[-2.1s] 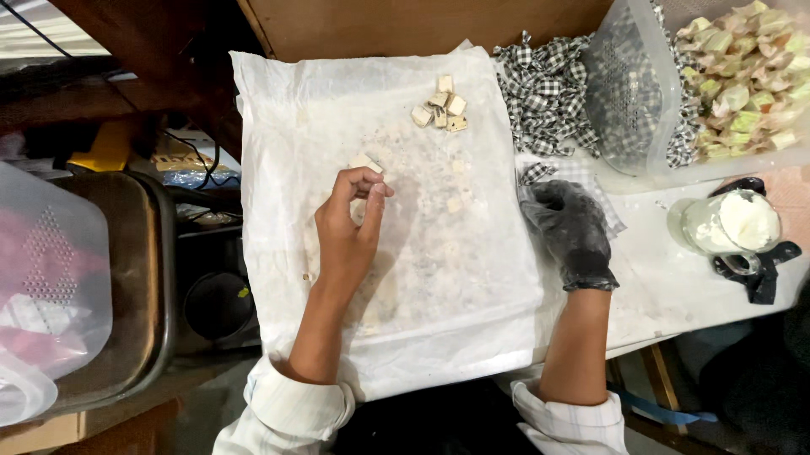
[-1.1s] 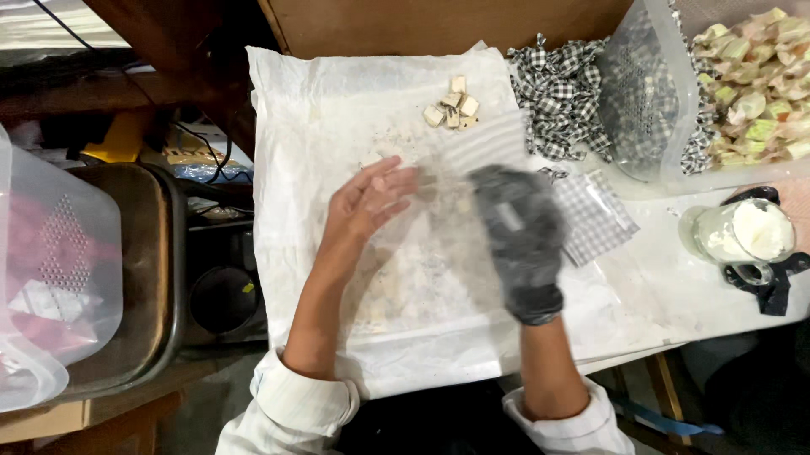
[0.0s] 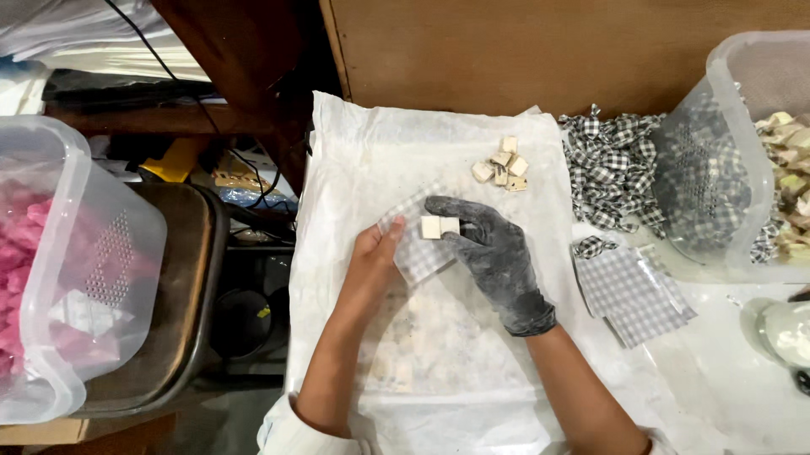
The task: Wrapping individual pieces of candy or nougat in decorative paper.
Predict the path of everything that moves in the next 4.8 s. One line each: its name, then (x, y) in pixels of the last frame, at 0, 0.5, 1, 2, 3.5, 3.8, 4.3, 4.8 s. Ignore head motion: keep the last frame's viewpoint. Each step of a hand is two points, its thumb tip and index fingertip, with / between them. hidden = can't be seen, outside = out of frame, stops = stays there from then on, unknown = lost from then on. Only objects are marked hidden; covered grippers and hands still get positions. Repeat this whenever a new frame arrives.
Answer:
cream nougat cube: (432, 227) (442, 219) (437, 224) (430, 232) (437, 240) stops
cream nougat cube: (449, 226) (462, 219) (458, 225) (448, 236) (458, 240) (461, 243) (466, 243) (475, 241)
left hand: (402, 214)/(422, 230) (377, 220)/(413, 234) (387, 210)/(417, 212) (421, 230)/(424, 211) (428, 237)/(420, 195) (430, 240)/(426, 196) (429, 239)/(428, 196) (425, 234)/(435, 199)
right hand: (434, 232)/(443, 197) (445, 225)/(463, 200) (443, 233)/(459, 204) (436, 240)/(448, 217) (436, 240)/(454, 219) (439, 234)/(456, 221) (442, 237)/(462, 227) (454, 248)/(473, 224)

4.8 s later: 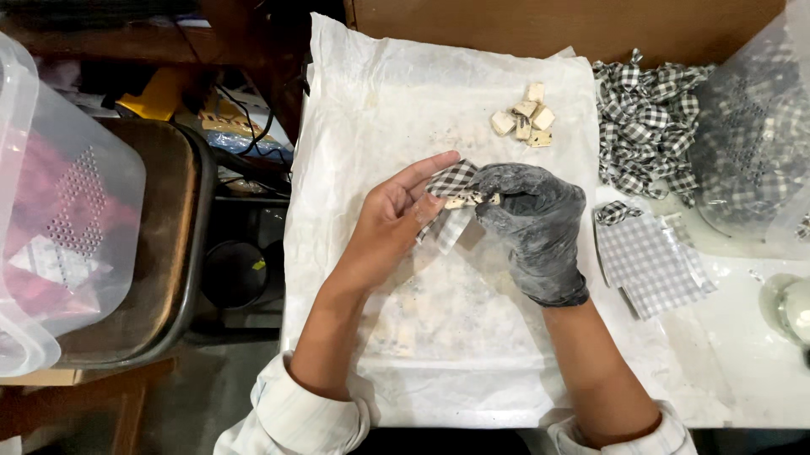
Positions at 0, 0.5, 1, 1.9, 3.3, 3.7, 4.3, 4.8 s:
gray checkered wrapper: (449, 198) (436, 173) (427, 180) (436, 172) (446, 172) (439, 191) (446, 196) (439, 208)
cream nougat cube: (457, 201) (435, 167) (439, 171) (451, 175) (506, 168) (461, 183) (455, 201) (457, 193)
cream nougat cube: (494, 200) (511, 167) (494, 174) (514, 251) stops
left hand: (445, 188)/(457, 148) (410, 163)/(432, 157) (415, 168)/(420, 178) (411, 170)/(441, 197) (428, 166)/(448, 197) (419, 178)/(435, 210) (431, 171)/(449, 209) (430, 175)/(441, 213)
right hand: (469, 207)/(493, 180) (489, 161)/(506, 144) (492, 155)/(495, 150) (465, 175)/(473, 149) (483, 171)/(503, 144) (458, 195)/(471, 161) (459, 209)/(485, 157) (452, 212)/(484, 150)

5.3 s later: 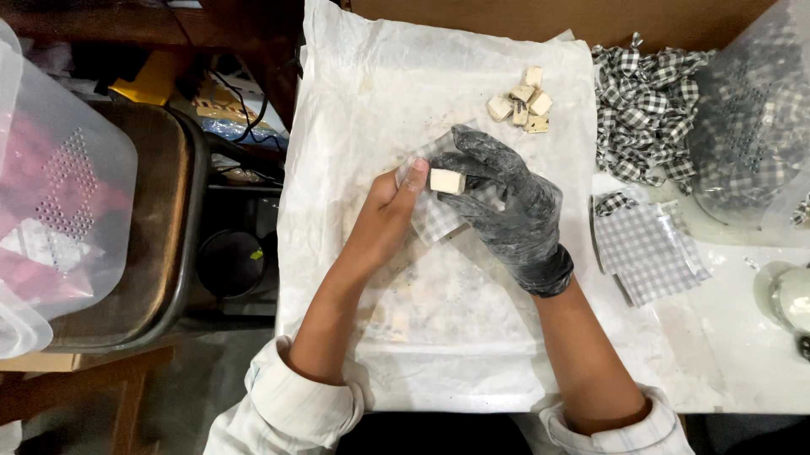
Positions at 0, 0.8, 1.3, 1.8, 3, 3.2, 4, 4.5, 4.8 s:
gray checkered wrapper: (437, 196) (433, 191) (439, 183) (446, 181) (439, 178) (441, 181) (423, 167) (408, 194) (420, 202)
cream nougat cube: (447, 181) (465, 177) (479, 163) (497, 139) (458, 158) (464, 156) (489, 224) (486, 215) (483, 208)
left hand: (422, 156)/(437, 198) (414, 165)/(434, 196) (413, 165)/(434, 192) (416, 162)/(437, 187) (412, 157)/(412, 177) (414, 160)/(412, 180) (393, 145)/(421, 149) (369, 180)/(381, 170) (383, 186)/(396, 173)
right hand: (443, 203)/(481, 132) (431, 209)/(480, 129) (458, 168)/(496, 127) (497, 135)/(495, 106) (467, 157)/(478, 138) (471, 152)/(482, 139) (489, 155)/(467, 162) (477, 233)/(497, 191) (465, 212)/(474, 177)

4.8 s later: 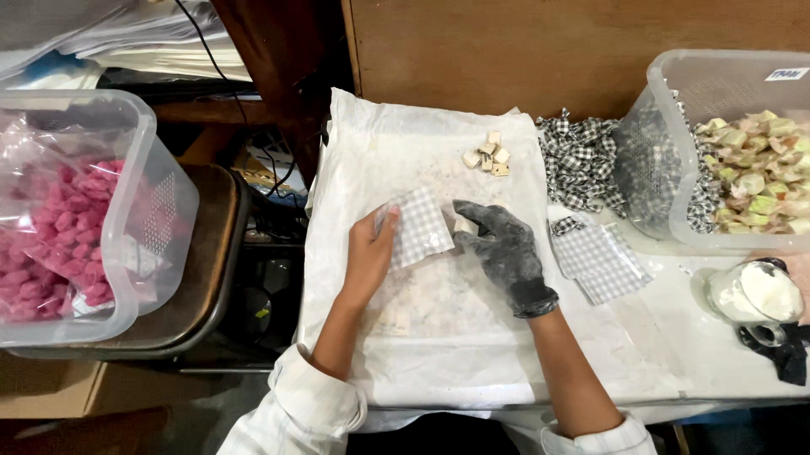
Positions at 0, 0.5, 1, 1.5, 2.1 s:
left hand: (388, 216)/(397, 209) (395, 218)/(401, 212) (389, 215)/(395, 210) (386, 216)/(395, 216) (419, 210)/(422, 201)
right hand: (451, 229)/(456, 204) (455, 234)/(462, 214) (501, 202)/(481, 187) (488, 219)/(492, 207) (483, 213)/(482, 197)

